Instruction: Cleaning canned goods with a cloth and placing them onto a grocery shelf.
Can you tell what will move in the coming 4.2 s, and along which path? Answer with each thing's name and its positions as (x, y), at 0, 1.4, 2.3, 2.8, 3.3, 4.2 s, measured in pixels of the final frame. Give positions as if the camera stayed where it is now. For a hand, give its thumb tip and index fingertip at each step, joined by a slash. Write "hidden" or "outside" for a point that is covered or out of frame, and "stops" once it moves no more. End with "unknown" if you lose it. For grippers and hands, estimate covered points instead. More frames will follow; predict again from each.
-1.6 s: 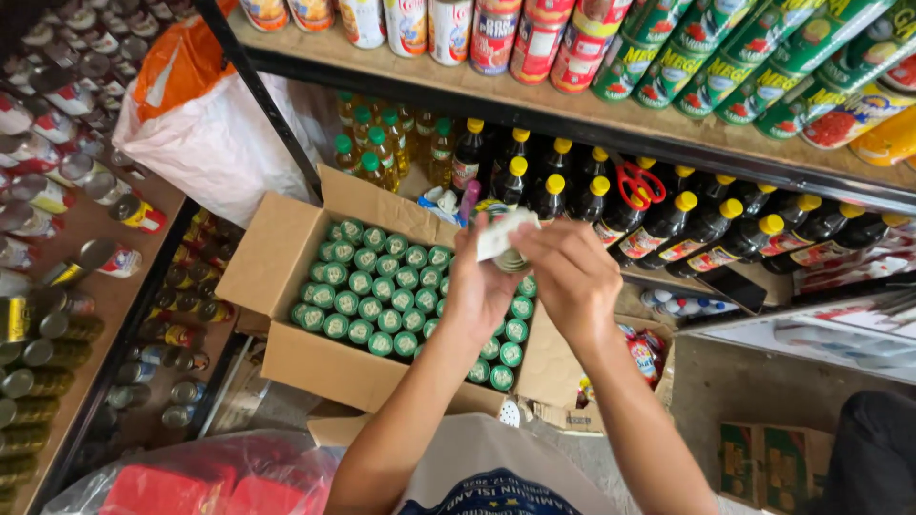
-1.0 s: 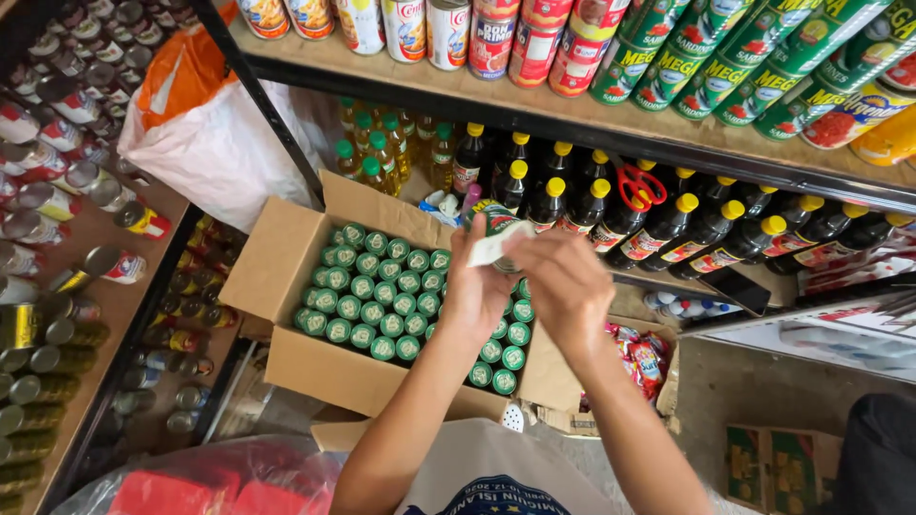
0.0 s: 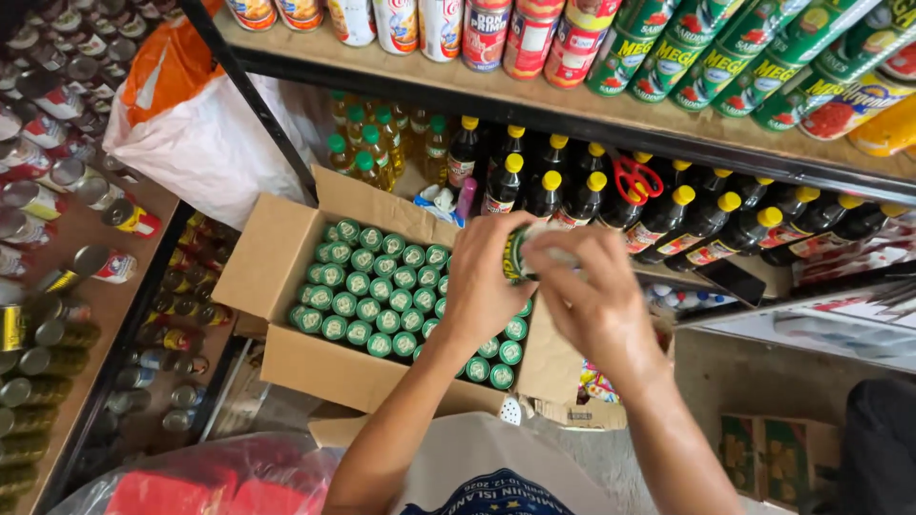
small white cloth: (544, 243) (549, 240) (546, 267) (529, 259) stops
right hand: (539, 265)/(524, 265) (549, 241)/(539, 242) (564, 267)/(552, 265) (542, 254)/(529, 259) (536, 253)/(521, 261) (538, 264)/(524, 273)

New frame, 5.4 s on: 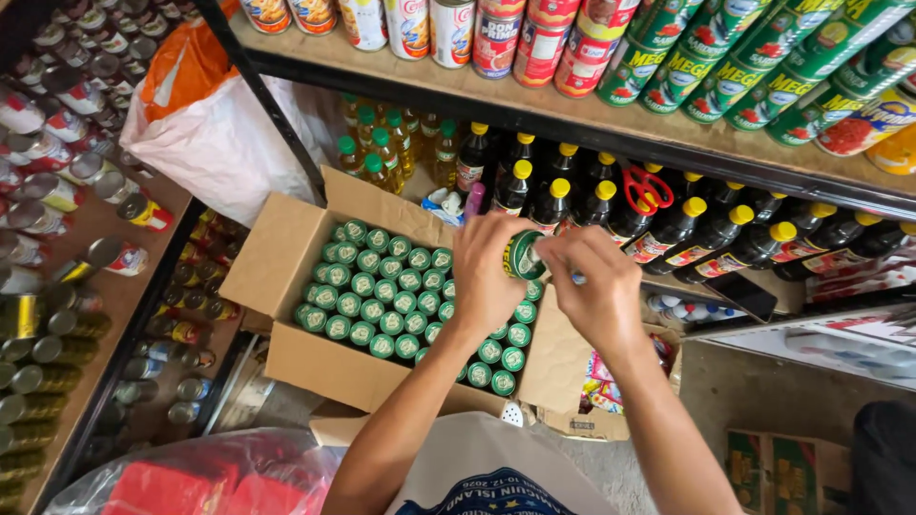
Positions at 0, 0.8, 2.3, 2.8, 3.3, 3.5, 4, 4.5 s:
green Mega sardine can: (522, 255) (514, 249) (663, 201) outside outside outside hidden hidden
small white cloth: (540, 253) (546, 261) (715, 254) (749, 130) (743, 137) (754, 125) (598, 193) (414, 253)
left hand: (527, 261)/(537, 232) (524, 274)/(521, 219) (673, 171)/(659, 184) outside outside outside (607, 211)/(601, 175) (406, 262)/(401, 249)
right hand: (546, 249)/(537, 251) (552, 258)/(542, 244) (726, 262)/(729, 264) (770, 139)/(764, 132) (752, 142)/(759, 132) (764, 130)/(775, 117) (603, 192)/(608, 153) (416, 271)/(413, 243)

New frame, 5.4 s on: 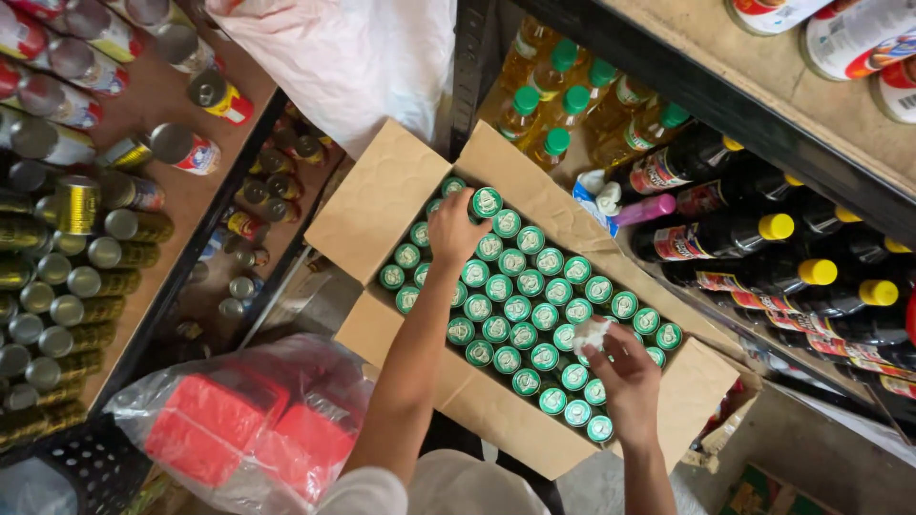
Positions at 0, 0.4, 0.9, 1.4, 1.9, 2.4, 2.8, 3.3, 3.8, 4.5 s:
green Mega sardine can: (484, 206) (541, 328) (765, 514) outside outside outside outside outside outside outside
small white cloth: (593, 336) (618, 354) outside outside outside outside outside outside outside outside
left hand: (490, 219)/(472, 196) (549, 309)/(516, 269) outside/(773, 429) outside outside/(792, 420) outside outside/(894, 502) outside/(901, 484) outside/(883, 465) outside/(825, 423)
right hand: (587, 352)/(600, 326) (617, 364)/(631, 345) outside outside outside outside outside outside outside outside

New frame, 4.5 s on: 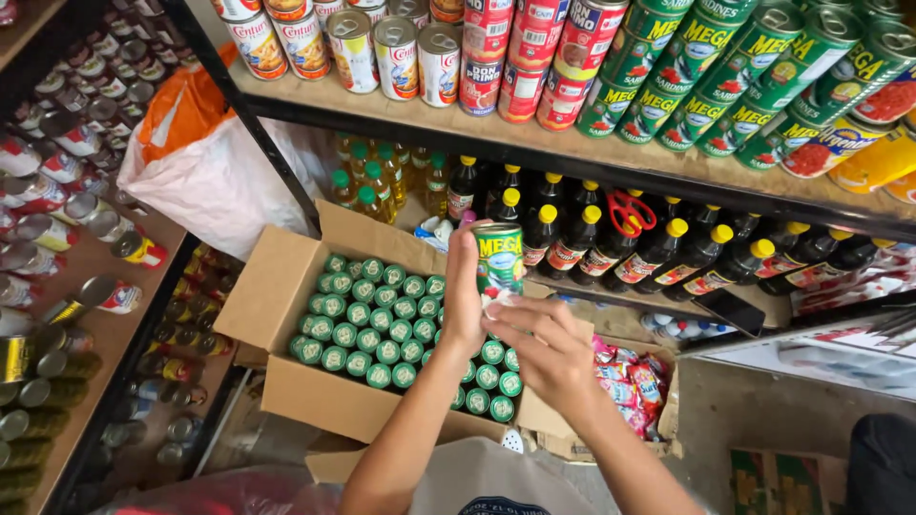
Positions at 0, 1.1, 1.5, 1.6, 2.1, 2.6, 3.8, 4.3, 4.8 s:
green Mega sardine can: (498, 262) (514, 274) (516, 274) (504, 260) (526, 279) (522, 284) (519, 286) (514, 270) (517, 273)
small white cloth: (497, 305) (504, 275) (516, 257) (495, 303) (523, 270) (525, 253) (519, 267) (501, 309) (504, 307)
left hand: (467, 236)/(489, 221) (494, 241)/(520, 229) (493, 239)/(504, 222) (481, 230)/(511, 226) (509, 251)/(518, 236) (516, 256)/(516, 232) (504, 254)/(534, 252) (497, 242)/(515, 251) (497, 248)/(512, 244)
right hand: (510, 327)/(485, 329) (526, 296)/(506, 302) (532, 278)/(510, 286) (510, 317)/(490, 324) (546, 280)/(525, 286) (544, 267)/(523, 269) (539, 287)/(516, 289) (523, 326)/(496, 332) (540, 312)/(503, 310)

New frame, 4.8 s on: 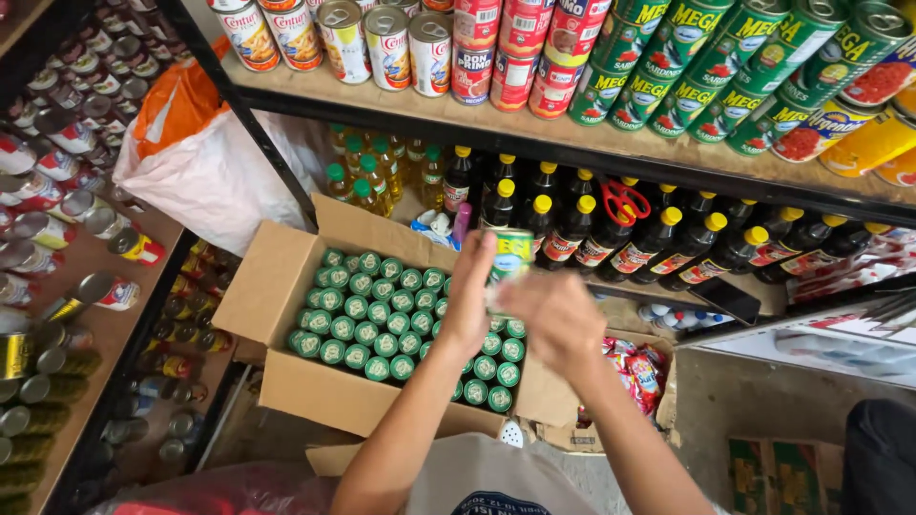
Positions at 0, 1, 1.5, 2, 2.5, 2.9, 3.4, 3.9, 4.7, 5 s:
green Mega sardine can: (510, 263) (512, 264) (497, 256) (506, 274) (530, 285) (542, 274) (558, 268) (556, 267) (487, 256) (495, 259)
small white cloth: (495, 296) (498, 282) (481, 310) (517, 315) (548, 275) (561, 259) (566, 275) (571, 275) (502, 273) (491, 283)
left hand: (489, 238)/(505, 234) (492, 235)/(527, 231) (473, 225)/(503, 223) (532, 282)/(527, 242) (542, 301)/(551, 255) (554, 286)/(560, 248) (570, 286)/(580, 242) (572, 282)/(575, 242) (512, 262)/(498, 230) (515, 265)/(507, 231)
right hand: (531, 301)/(494, 299) (522, 295)/(500, 301) (506, 311)/(484, 319) (552, 311)/(532, 318) (560, 273)/(548, 271) (572, 259)/(570, 256) (576, 285)/(567, 286) (579, 278)/(577, 279) (515, 267)/(509, 271) (501, 277)/(495, 276)

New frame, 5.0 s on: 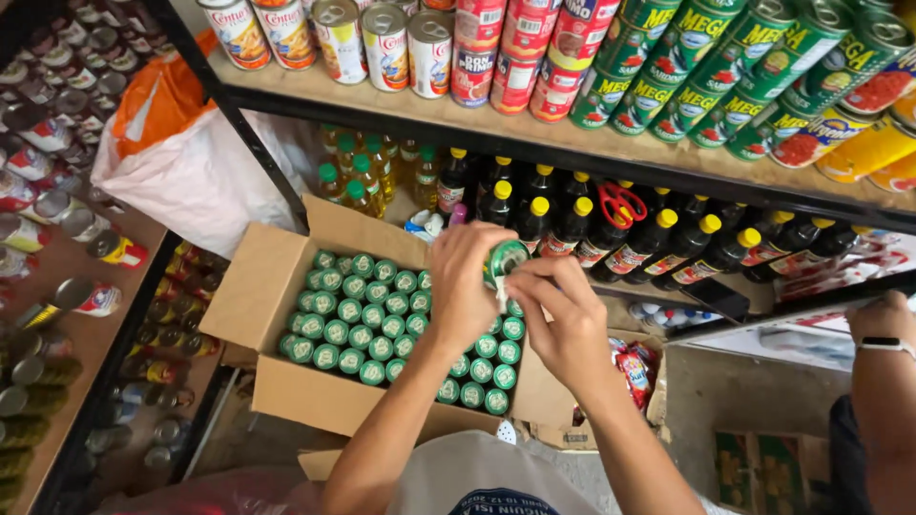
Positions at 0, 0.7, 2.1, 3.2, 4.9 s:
green Mega sardine can: (504, 265) (516, 274) (483, 248) (530, 227) outside
small white cloth: (502, 290) (508, 277) (475, 274) (525, 258) hidden
left hand: (522, 270)/(517, 237) (530, 279)/(527, 251) (452, 213)/(492, 226) (506, 196)/(557, 219) (660, 123)/(649, 120)
right hand: (512, 284)/(506, 283) (518, 270)/(519, 259) (496, 285)/(482, 283) (548, 275)/(530, 273) outside

